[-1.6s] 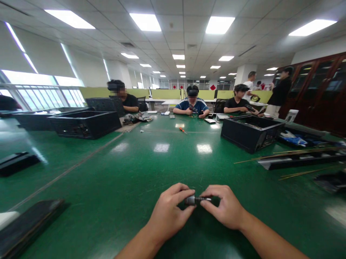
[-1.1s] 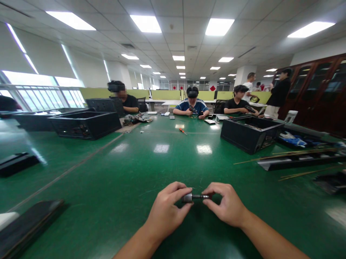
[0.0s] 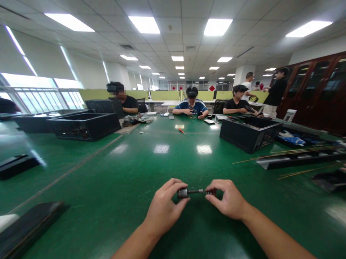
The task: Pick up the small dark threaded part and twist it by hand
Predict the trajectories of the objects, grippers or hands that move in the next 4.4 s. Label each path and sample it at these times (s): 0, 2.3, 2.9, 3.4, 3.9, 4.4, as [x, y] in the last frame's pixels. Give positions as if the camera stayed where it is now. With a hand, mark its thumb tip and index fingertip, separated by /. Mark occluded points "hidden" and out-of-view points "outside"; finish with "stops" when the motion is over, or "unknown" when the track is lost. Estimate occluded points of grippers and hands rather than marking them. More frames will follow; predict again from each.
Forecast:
metal shaft with round base: [185, 193] [79, 233] [115, 206] [136, 190] [187, 196] [189, 199]
small dark coil spring: [210, 192] hidden hidden hidden [207, 196] [201, 199]
right hand: [207, 197]/[206, 196] [207, 203]/[200, 195] [207, 204]/[199, 196] [206, 205]/[198, 190] [200, 211]/[195, 189] [197, 204]/[194, 202]

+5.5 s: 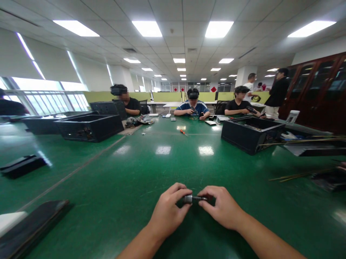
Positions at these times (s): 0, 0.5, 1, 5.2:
metal shaft with round base: [189, 199] [188, 196] [186, 195] [130, 189]
left hand: [188, 201]/[194, 195] [186, 200]/[191, 193] [185, 199]/[190, 192] [139, 196]/[136, 182]
right hand: [201, 202]/[198, 201] [202, 200]/[199, 200] [206, 199]/[202, 198] [208, 199]/[201, 187]

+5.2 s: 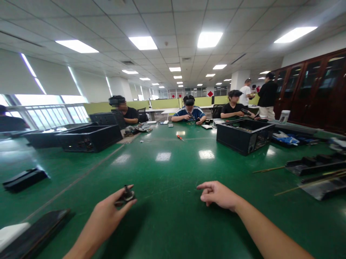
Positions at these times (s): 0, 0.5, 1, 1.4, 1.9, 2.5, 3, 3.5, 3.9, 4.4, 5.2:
metal shaft with round base: [128, 196] [183, 198] [185, 202] [185, 203] [186, 202] [185, 201] [184, 200] [183, 199] [183, 199] [182, 198] [177, 192]
small dark coil spring: hidden [203, 197] [197, 202] [198, 203] [198, 202] [198, 201] [198, 200] [199, 199] [201, 198] [202, 196] hidden
left hand: [135, 202]/[133, 189] [184, 204]/[189, 194] [188, 210]/[191, 199] [188, 209]/[192, 200] [188, 208]/[191, 198] [186, 207]/[190, 197] [185, 206]/[189, 196] [185, 205]/[188, 196] [184, 204]/[187, 195] [184, 204]/[186, 194] [179, 198]/[180, 187]
right hand: [201, 201]/[195, 190] [197, 207]/[192, 189] [195, 208]/[192, 203] [194, 207]/[191, 206] [196, 206]/[193, 205] [197, 206]/[194, 204] [198, 205]/[197, 204] [200, 203]/[198, 203] [200, 202]/[200, 201] [201, 199]/[201, 200] [209, 182]/[214, 196]

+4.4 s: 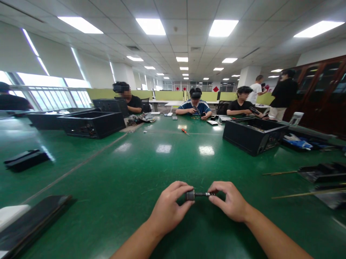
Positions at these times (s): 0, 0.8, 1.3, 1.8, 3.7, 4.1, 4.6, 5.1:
metal shaft with round base: [191, 195] [186, 188] [113, 198] [91, 223] [106, 190] [185, 193] [188, 201] [190, 203]
small dark coil spring: [211, 194] hidden hidden [209, 190] hidden hidden [203, 201] [202, 203]
left hand: [191, 200]/[194, 190] [186, 193]/[188, 183] [120, 203]/[117, 190] [161, 201]/[161, 184] [116, 196]/[110, 190] [184, 198]/[190, 189] [188, 209]/[193, 198] [192, 210]/[196, 198]
right hand: [209, 197]/[209, 198] [217, 179]/[221, 194] [213, 180]/[217, 187] [209, 190]/[205, 194] [204, 198]/[198, 192] [202, 209]/[198, 183] [202, 212]/[196, 198] [198, 207]/[194, 205]

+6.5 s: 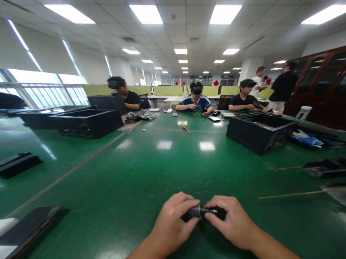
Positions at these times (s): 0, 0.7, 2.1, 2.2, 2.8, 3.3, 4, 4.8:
metal shaft with round base: [196, 212] [193, 212] [189, 211] [189, 210] [123, 209] outside stops
small dark coil spring: [208, 211] [210, 206] [216, 200] [220, 195] hidden hidden hidden hidden
left hand: [197, 216]/[202, 206] [193, 213]/[198, 202] [191, 209]/[194, 197] [191, 208]/[193, 196] [129, 206]/[126, 196] [130, 219]/[124, 198] [139, 196]/[137, 184] unknown
right hand: [206, 216]/[205, 217] [210, 212]/[207, 211] [216, 204]/[211, 201] [218, 198]/[215, 195] [222, 183]/[221, 185] [219, 197]/[214, 195] [218, 196]/[210, 195] [217, 198]/[210, 195]

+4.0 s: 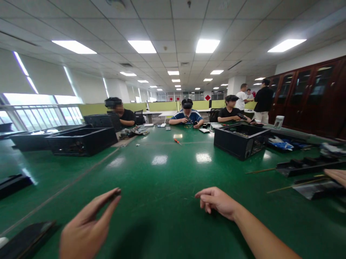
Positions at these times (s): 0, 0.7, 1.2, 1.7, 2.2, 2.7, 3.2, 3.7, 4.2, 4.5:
metal shaft with round base: [68, 233] [68, 233] [98, 216] [178, 198] [177, 201] stops
small dark coil spring: hidden hidden hidden [202, 202] [195, 206] stops
right hand: [199, 198]/[195, 199] [199, 199]/[195, 199] [198, 201]/[194, 200] [197, 212]/[191, 193] [195, 212]/[191, 207] [193, 211]/[192, 210] stops

